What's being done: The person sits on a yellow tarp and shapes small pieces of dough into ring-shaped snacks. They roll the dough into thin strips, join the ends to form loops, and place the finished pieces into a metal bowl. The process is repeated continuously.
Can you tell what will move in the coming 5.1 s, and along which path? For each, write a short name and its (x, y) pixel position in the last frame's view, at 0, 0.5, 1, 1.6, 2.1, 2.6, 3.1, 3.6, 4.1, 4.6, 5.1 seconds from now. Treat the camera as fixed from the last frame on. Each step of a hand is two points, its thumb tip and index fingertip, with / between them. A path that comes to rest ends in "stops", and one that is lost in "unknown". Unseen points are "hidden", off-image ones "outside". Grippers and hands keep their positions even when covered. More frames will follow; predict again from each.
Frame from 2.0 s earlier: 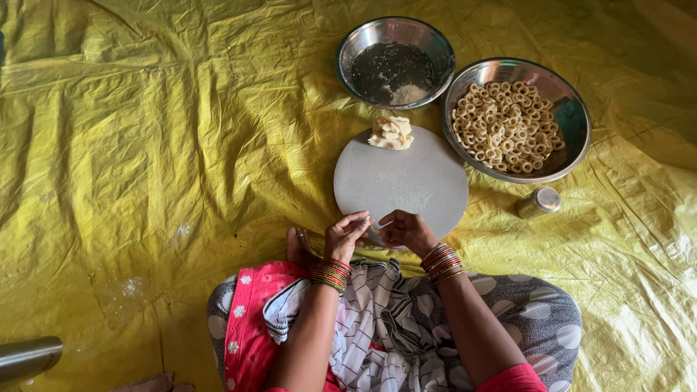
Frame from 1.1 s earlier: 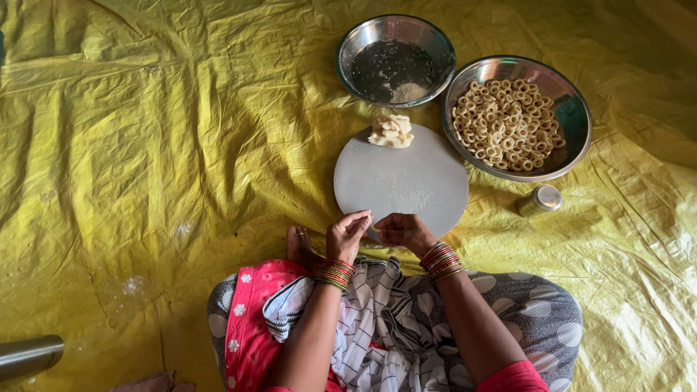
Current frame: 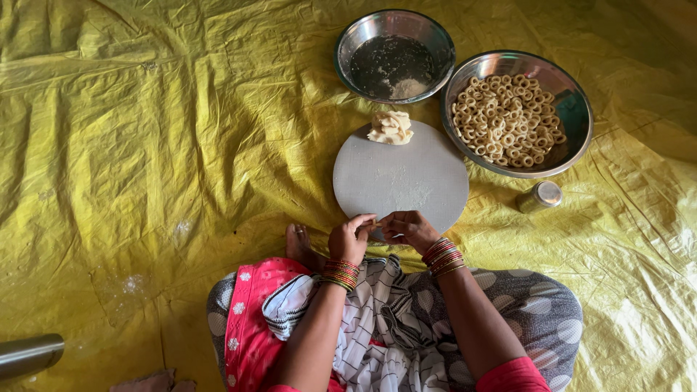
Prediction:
small dough strip shaped into a ring: hidden (412, 203) (397, 205) stops
left hand: (367, 228)/(373, 214) (367, 220)/(365, 208) (371, 222)/(367, 211) (372, 219)/(370, 205) (372, 221)/(372, 212) (363, 216)/(370, 213) (369, 220)/(368, 207) (372, 220)/(367, 208) (367, 217)/(367, 208) (354, 217)/(358, 219) (359, 221)/(362, 222)
right hand: (387, 224)/(383, 227) (408, 203)/(409, 188) (400, 205)/(397, 195) (387, 215)/(377, 218) (384, 221)/(376, 219) (381, 230)/(378, 219) (381, 226)/(376, 218) (382, 223)/(379, 220) (381, 225)/(377, 222) (386, 223)/(384, 221) (474, 176)/(477, 163)

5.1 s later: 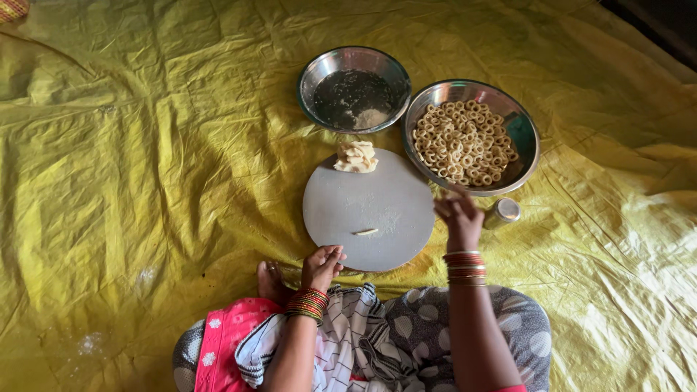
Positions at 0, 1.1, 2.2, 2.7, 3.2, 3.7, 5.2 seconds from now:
small dough strip shaped into a ring: (366, 232) (355, 248) stops
left hand: (338, 248)/(341, 249) (352, 256)/(355, 249) (347, 249)/(348, 242) (351, 252)/(350, 244) (353, 255)/(352, 244) (348, 250)/(348, 241) (347, 249)/(346, 239)
right hand: (445, 198)/(447, 185) (368, 243)/(365, 237) (365, 249)/(360, 250) (365, 250)/(357, 253) (363, 253)/(356, 256) (359, 257)/(357, 259) (360, 253)/(358, 244)

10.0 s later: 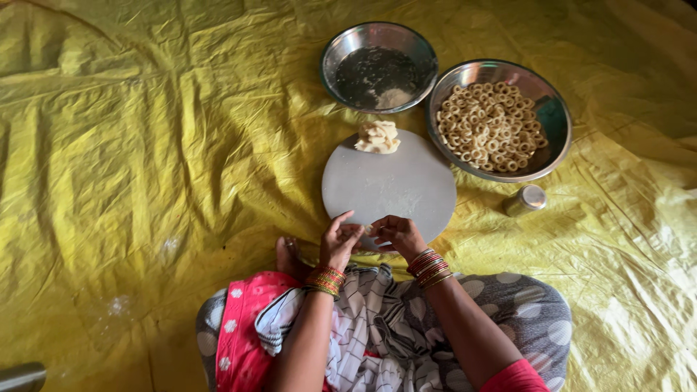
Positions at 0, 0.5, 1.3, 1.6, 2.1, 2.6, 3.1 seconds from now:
long thin dough strip: hidden hidden hidden hidden (386, 198) (390, 216) hidden
left hand: (363, 228)/(353, 212) (362, 237)/(355, 221) (359, 231)/(358, 226) (356, 229)/(354, 222) (356, 231)/(355, 225) (352, 234)/(351, 228) (340, 224)/(337, 216)
right hand: (380, 230)/(374, 227) (463, 184)/(470, 178) (373, 189)/(396, 151) (384, 139)/(387, 130) (396, 203)/(396, 197) (386, 180)/(411, 149) (369, 211)/(386, 177)

